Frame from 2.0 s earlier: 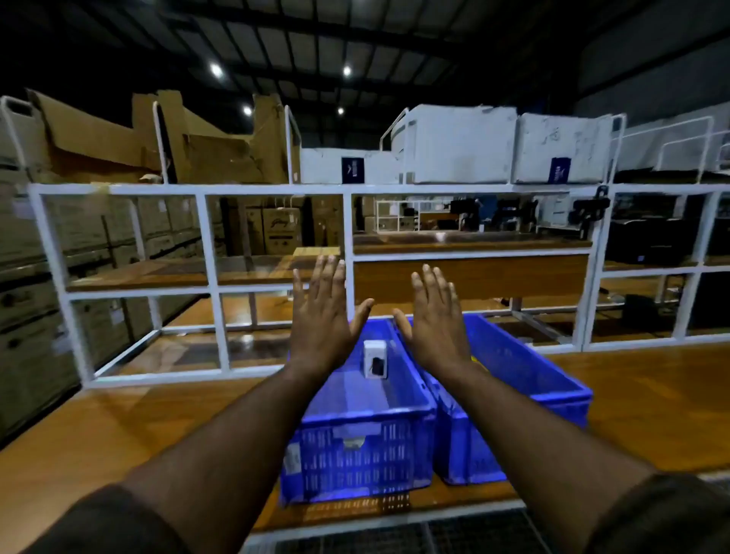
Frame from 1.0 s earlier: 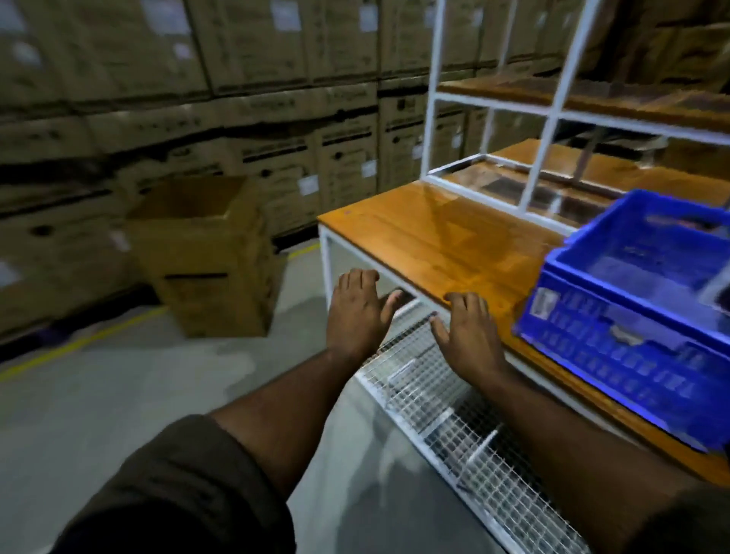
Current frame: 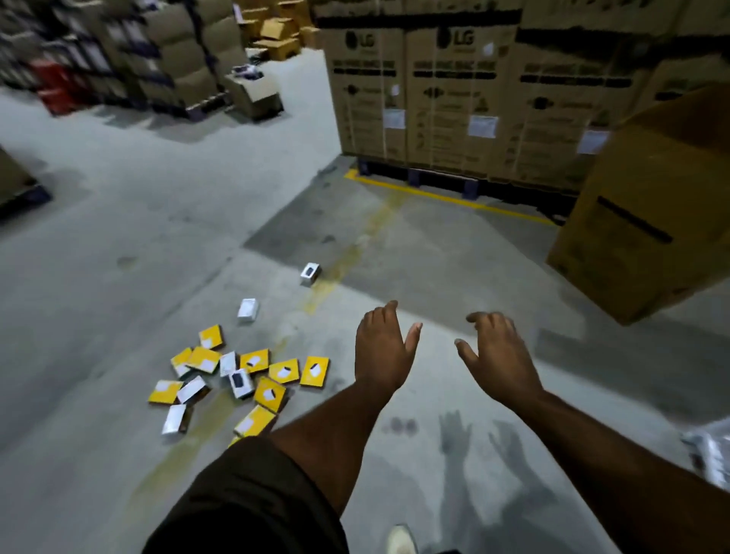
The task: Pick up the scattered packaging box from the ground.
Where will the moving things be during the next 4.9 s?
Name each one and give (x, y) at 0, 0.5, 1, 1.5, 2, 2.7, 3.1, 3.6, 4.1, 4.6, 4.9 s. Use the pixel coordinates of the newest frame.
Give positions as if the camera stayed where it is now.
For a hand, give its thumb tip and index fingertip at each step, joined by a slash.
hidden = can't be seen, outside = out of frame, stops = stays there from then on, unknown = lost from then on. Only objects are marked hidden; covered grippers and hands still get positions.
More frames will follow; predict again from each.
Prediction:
white and brown 65W charger box: (310, 273) (310, 273) (310, 273) (310, 273) (310, 273) (310, 273) (310, 273) (309, 272) (265, 279) (239, 300) (243, 319)
left hand: (416, 321)/(393, 306) (344, 276)/(323, 278) (327, 247)/(306, 258) (285, 217)/(272, 226) (247, 208)/(238, 223) (257, 221)/(252, 232) (279, 247)/(273, 257) (280, 272)/(275, 280) (271, 271)/(263, 282) (231, 291)/(240, 307) (237, 312)/(243, 321)
right hand: (459, 341)/(470, 320) (386, 274)/(389, 259) (363, 235)/(362, 226) (319, 206)/(319, 198) (279, 201)/(278, 196) (273, 216)/(272, 214) (295, 250)/(293, 250) (310, 275)/(298, 277) (263, 280)/(259, 278) (243, 291)/(240, 288) (248, 304)/(230, 306)

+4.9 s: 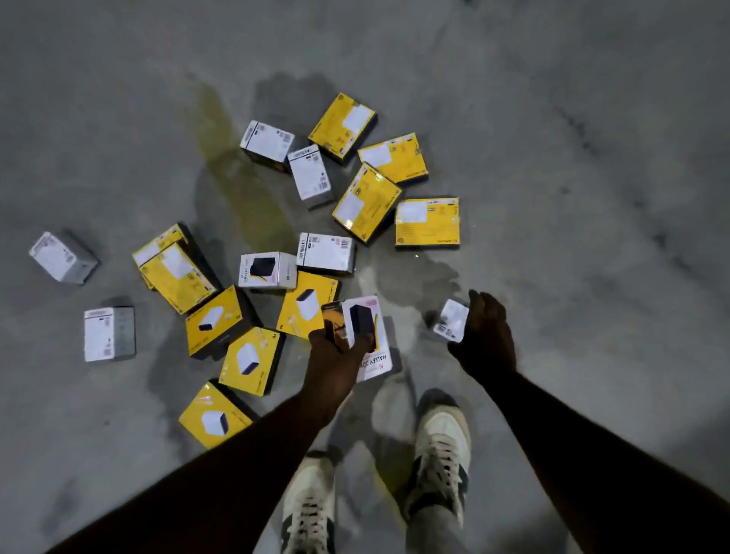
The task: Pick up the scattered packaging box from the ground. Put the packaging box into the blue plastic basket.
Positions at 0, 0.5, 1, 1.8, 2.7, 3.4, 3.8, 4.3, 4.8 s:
white and brown 65W charger box: (359, 335) (332, 334) (228, 331) (172, 343) hidden hidden hidden hidden hidden
white and brown 65W charger box: (454, 320) (403, 304) (280, 317) (223, 329) hidden hidden hidden hidden hidden
left hand: (375, 331)/(356, 333) (348, 326)/(325, 328) (269, 298)/(249, 317) (198, 325)/(198, 327) unknown
right hand: (451, 349)/(473, 296) (394, 311)/(418, 276) (266, 360)/(283, 282) (273, 299)/(272, 258) unknown

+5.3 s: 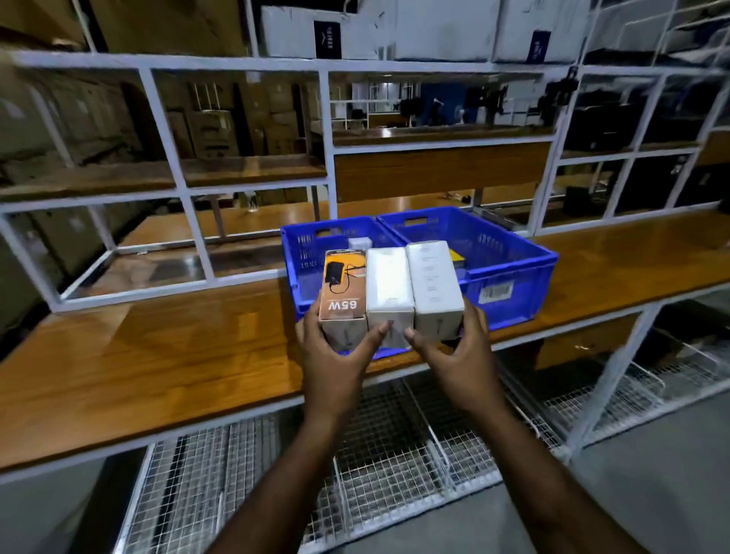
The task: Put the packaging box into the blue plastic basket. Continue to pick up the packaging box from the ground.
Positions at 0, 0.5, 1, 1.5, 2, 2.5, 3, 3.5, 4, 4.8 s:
white and brown 65W charger box: (343, 296) (345, 250) (361, 287) (358, 297) (358, 297) hidden hidden hidden hidden hidden
white and brown 65W charger box: (389, 294) (377, 243) (383, 280) (381, 290) (381, 290) hidden hidden hidden hidden hidden
white and brown 65W charger box: (435, 288) (408, 234) (401, 272) (398, 282) (398, 282) hidden hidden hidden hidden hidden
left hand: (387, 329)/(332, 294) (369, 247)/(342, 241) (370, 268)/(343, 295) (364, 270)/(347, 283) (446, 313)/(446, 307) outside unknown
right hand: (405, 331)/(443, 290) (391, 245)/(412, 234) (390, 264)/(406, 272) (398, 270)/(407, 289) (445, 335)/(464, 318) outside unknown

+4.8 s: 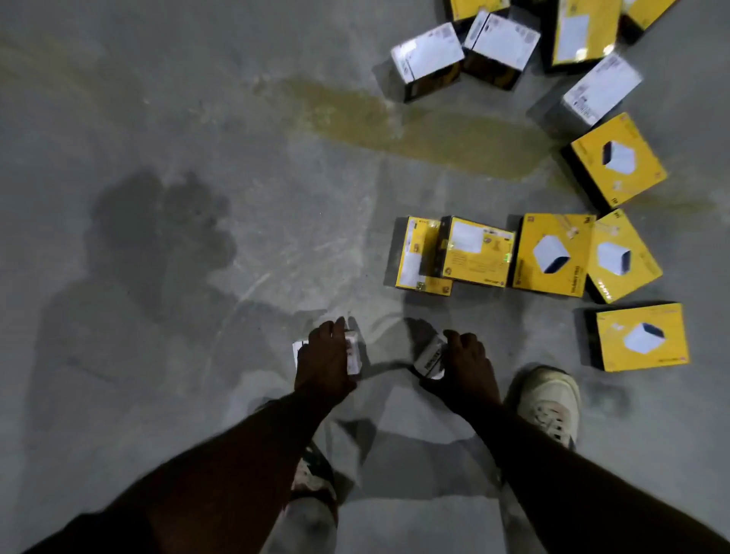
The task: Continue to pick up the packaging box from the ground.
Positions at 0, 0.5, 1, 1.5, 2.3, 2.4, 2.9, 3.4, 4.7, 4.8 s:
white and brown 65W charger box: (327, 354) (337, 326) (206, 124) outside outside outside outside outside hidden hidden
white and brown 65W charger box: (435, 356) (409, 335) (259, 110) outside outside outside outside outside hidden hidden
left hand: (357, 380)/(337, 317) (340, 315)/(327, 314) outside/(226, 124) outside outside outside outside outside unknown
right hand: (416, 382)/(444, 335) (386, 323)/(428, 299) outside/(259, 41) outside outside outside (420, 9)/(457, 59) (425, 5)/(453, 72) unknown

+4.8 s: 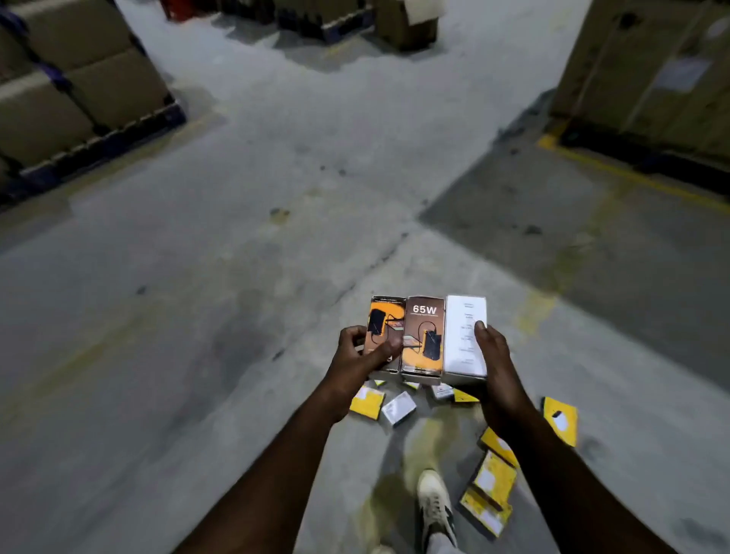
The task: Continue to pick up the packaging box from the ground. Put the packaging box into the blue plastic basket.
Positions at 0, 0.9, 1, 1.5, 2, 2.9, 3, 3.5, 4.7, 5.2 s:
white and brown 65W charger box: (384, 334) outside outside hidden hidden hidden hidden hidden hidden hidden
white and brown 65W charger box: (423, 336) outside hidden hidden hidden hidden hidden hidden hidden hidden
left hand: (402, 347)/(376, 333) outside unknown

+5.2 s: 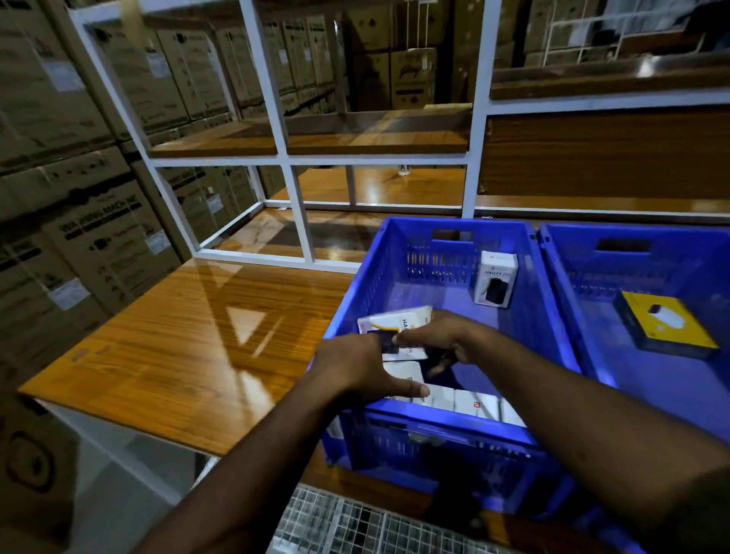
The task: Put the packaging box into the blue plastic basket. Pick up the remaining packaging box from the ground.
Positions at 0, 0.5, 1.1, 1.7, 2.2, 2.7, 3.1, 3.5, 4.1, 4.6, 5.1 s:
white and brown 65W charger box: (401, 377) (388, 391) (388, 391) hidden hidden hidden hidden hidden hidden hidden hidden
white and brown 65W charger box: (394, 334) (398, 368) (399, 371) (395, 366) (395, 366) hidden hidden hidden hidden hidden hidden
white and brown 65W charger box: (396, 331) (443, 351) (455, 367) (452, 373) (452, 373) hidden hidden hidden hidden hidden hidden
left hand: (425, 387)/(393, 343) (414, 353)/(411, 330) (424, 350)/(411, 331) (390, 346)/(379, 339) (148, 439)/(116, 411) outside unknown
right hand: (396, 342)/(406, 336) (458, 361)/(459, 333) (447, 361)/(461, 349) (413, 323)/(428, 329) (161, 419)/(181, 373) outside unknown

